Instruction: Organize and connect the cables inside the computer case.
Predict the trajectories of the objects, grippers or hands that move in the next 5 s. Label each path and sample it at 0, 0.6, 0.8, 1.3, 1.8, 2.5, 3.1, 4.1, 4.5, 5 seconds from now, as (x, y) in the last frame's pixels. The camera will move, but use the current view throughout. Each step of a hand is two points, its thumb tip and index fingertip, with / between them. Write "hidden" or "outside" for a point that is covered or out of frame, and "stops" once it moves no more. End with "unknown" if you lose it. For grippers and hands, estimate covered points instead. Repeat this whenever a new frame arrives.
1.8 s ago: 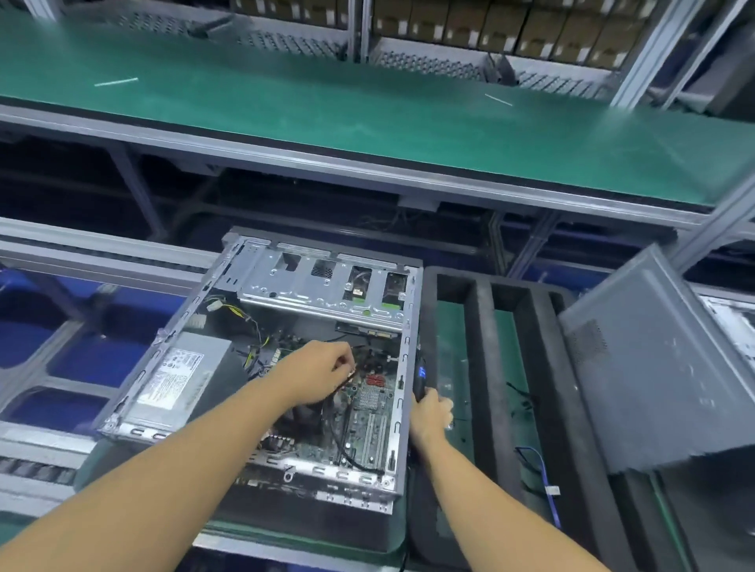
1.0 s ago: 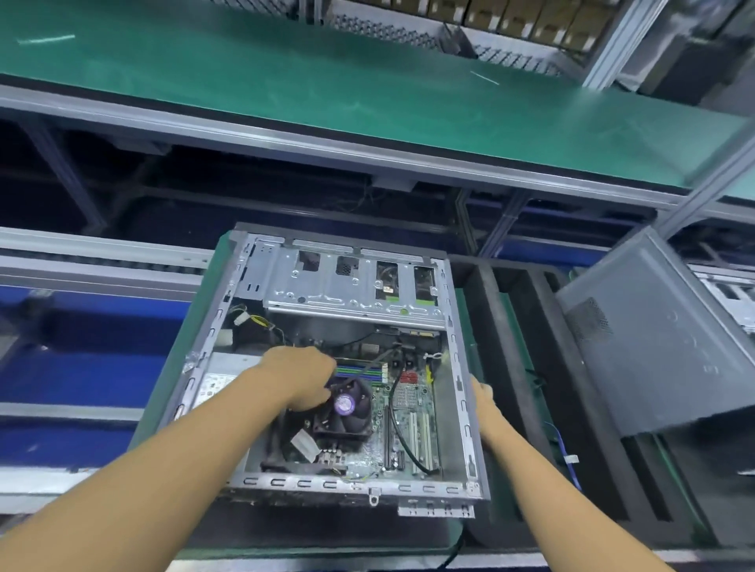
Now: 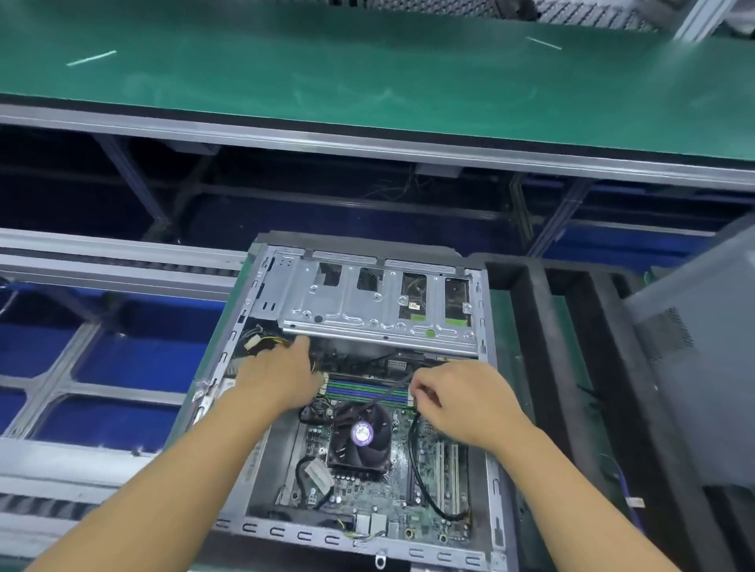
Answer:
multicolored power cable bundle: (271, 342) (299, 352) (311, 354) (338, 358) (358, 365) (359, 376) (338, 374) (367, 377) (358, 381) (366, 395)
left hand: (321, 369)/(299, 354) (324, 388)/(318, 344) (325, 402)/(336, 376) (319, 410)/(333, 392) (329, 392)/(339, 395) (338, 383)/(336, 373) (313, 377)/(307, 378) (333, 374)/(331, 381) (337, 386)/(322, 386) (354, 387)/(331, 400)
right hand: (420, 385)/(418, 394) (343, 379)/(327, 361) (307, 364)/(289, 323) (332, 371)/(312, 334) (375, 346)/(355, 346) (374, 389)/(359, 365) (357, 382)/(350, 370) (394, 379)/(387, 365) (380, 390)/(370, 372) (380, 398)/(368, 391)

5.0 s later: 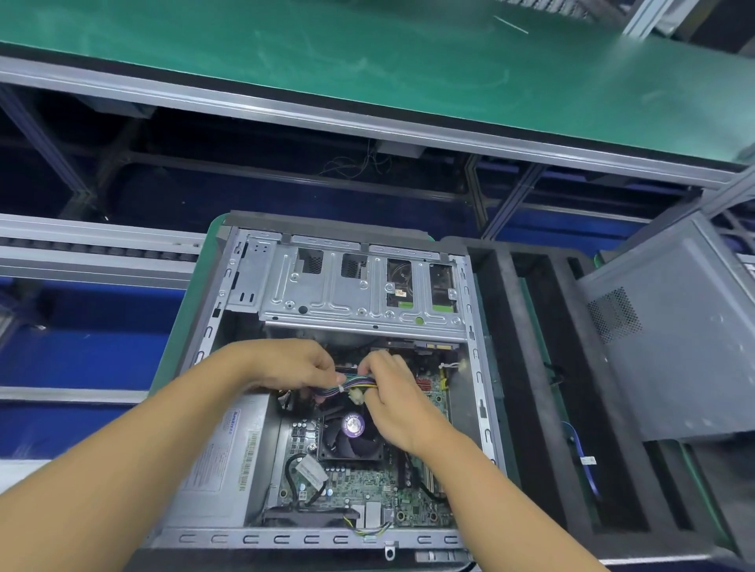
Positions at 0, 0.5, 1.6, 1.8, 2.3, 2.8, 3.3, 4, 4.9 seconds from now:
multicolored power cable bundle: (353, 384) (351, 377) (361, 370) (357, 366) (357, 365) (361, 363) (357, 361) (331, 390) (293, 398)
thick black cable: (422, 486) (422, 486) (422, 486) (422, 486) hidden hidden hidden hidden (422, 388)
left hand: (346, 378)/(324, 393) (333, 353)/(331, 367) (344, 352)/(330, 362) (343, 346)/(332, 342) (349, 347)/(340, 340) (356, 340)/(346, 339) (358, 342)/(351, 342) (333, 376)/(352, 369) (302, 380)/(281, 381)
right hand: (371, 388)/(360, 382) (374, 382)/(373, 385) (382, 379)/(378, 374) (382, 379)/(376, 375) (383, 382)/(375, 373) (383, 383)/(375, 374) (383, 385)/(374, 372) (351, 402)/(342, 386) (414, 407)/(407, 401)

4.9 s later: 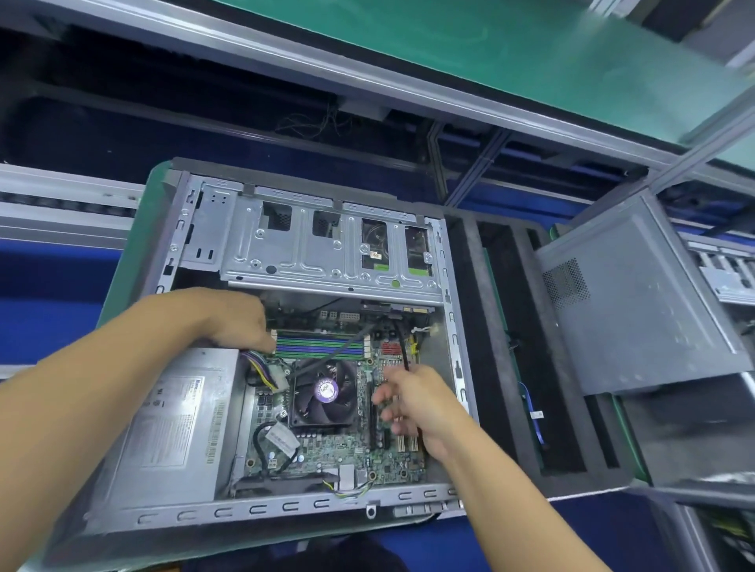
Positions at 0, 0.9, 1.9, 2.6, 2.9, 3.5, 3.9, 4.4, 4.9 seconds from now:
multicolored power cable bundle: (260, 366) (283, 394) (260, 353) (262, 358) (263, 360) stops
thick black cable: (403, 350) (360, 352) hidden (407, 372) stops
thin yellow-green fan wire: (348, 489) (348, 489) (348, 489) (348, 489) (349, 495) (350, 494) (348, 473) (349, 478) (343, 479)
left hand: (269, 346)/(246, 348) (354, 365)/(348, 353) (253, 324)/(254, 328) (280, 313)/(280, 322) (281, 318)/(285, 322) (279, 324)/(287, 332) (282, 324)/(289, 330) (279, 323)/(288, 329) (298, 326)/(306, 323)
right hand: (389, 372)/(380, 366) (368, 400)/(363, 390) (417, 393)/(400, 353) (371, 413)/(349, 429) (355, 461)/(335, 469) (369, 482)/(352, 482) (355, 445)/(347, 459) (339, 480)/(333, 484) (335, 463)/(335, 477)

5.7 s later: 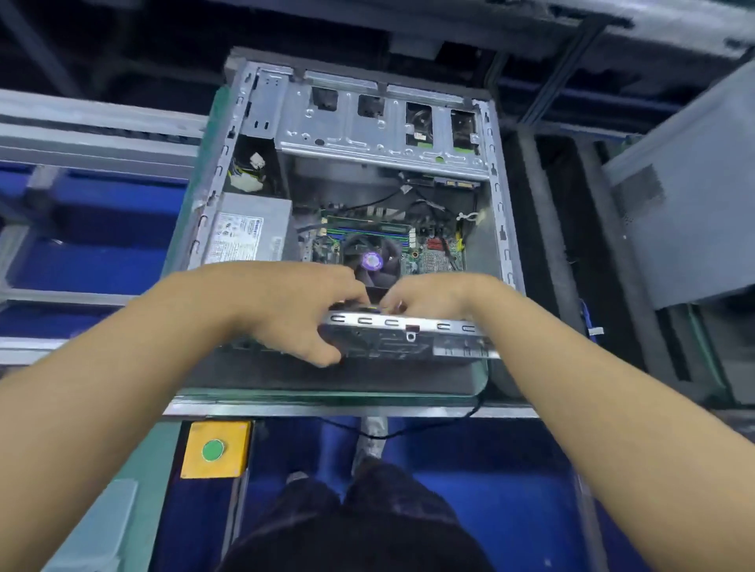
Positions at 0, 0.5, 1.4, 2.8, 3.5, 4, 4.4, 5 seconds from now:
black electric screwdriver: hidden hidden hidden hidden hidden (494, 252) (505, 303) (582, 273)
left hand: (339, 354)/(364, 321) (357, 353)/(333, 318) (323, 341)/(343, 313) (392, 346)/(397, 297) (476, 258)/(451, 287) (511, 262)/(489, 287) (503, 256)/(490, 285) (401, 313)/(395, 287)
right hand: (394, 329)/(390, 334) (403, 314)/(403, 326) (409, 315)/(391, 329) (610, 300)/(589, 278) (580, 349)/(575, 345) (495, 269)/(495, 267) (493, 276)/(483, 286) (581, 281)/(561, 244)

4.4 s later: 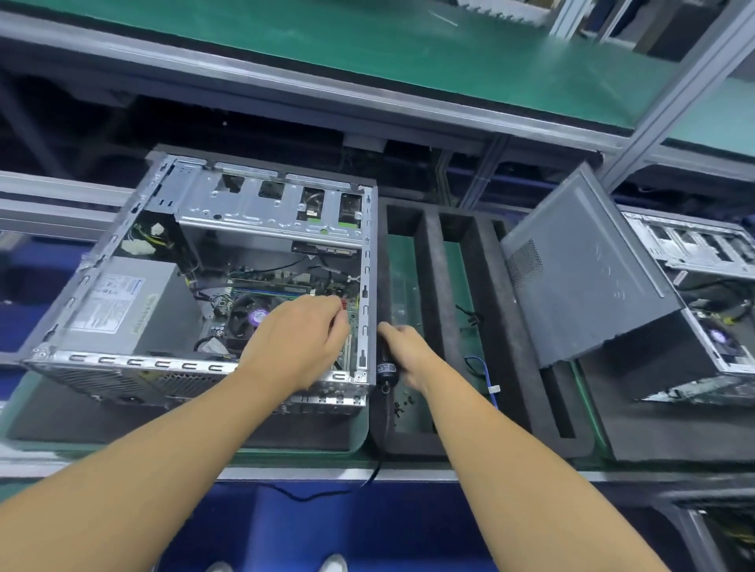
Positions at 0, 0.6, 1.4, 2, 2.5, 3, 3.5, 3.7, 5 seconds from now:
black electric screwdriver: (386, 357) (394, 322) (217, 552) (199, 551) (195, 557) (199, 559) (194, 570) (195, 562) (182, 568)
left hand: (339, 309)/(325, 334) (229, 358)/(240, 336) (229, 379)/(243, 330) (229, 382)/(247, 334) (229, 382)/(244, 333) (228, 385)/(244, 330) (194, 374)/(240, 336) (198, 374)/(241, 336) (232, 378)/(243, 332)
right hand: (372, 331)/(369, 341) (387, 329)/(381, 298) outside/(236, 473) outside/(215, 471) outside/(209, 477) outside/(211, 475) outside/(219, 479) outside/(226, 464) outside/(214, 461)

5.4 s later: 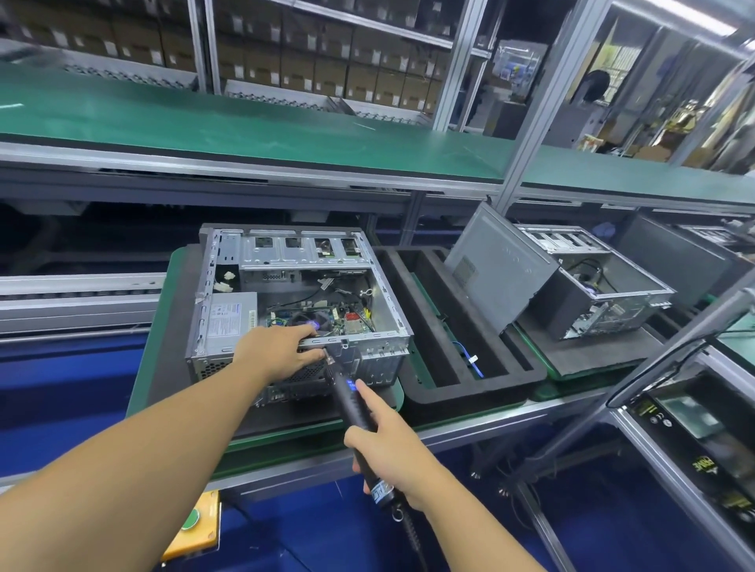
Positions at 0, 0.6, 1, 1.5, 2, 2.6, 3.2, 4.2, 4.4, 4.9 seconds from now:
black electric screwdriver: (357, 427) (349, 432) stops
left hand: (326, 346)/(318, 323) (324, 346)/(317, 325) (322, 347)/(316, 323) (316, 352)/(317, 322) (282, 356)/(316, 323) (272, 354)/(315, 325) (302, 362)/(314, 324) (289, 358)/(314, 326) stops
right hand: (347, 437)/(350, 377) (334, 441)/(343, 381) (331, 441)/(343, 383) (340, 435)/(336, 406) (341, 438)/(337, 408) (337, 439)/(343, 404) (323, 445)/(335, 408) (327, 448)/(344, 403) stops

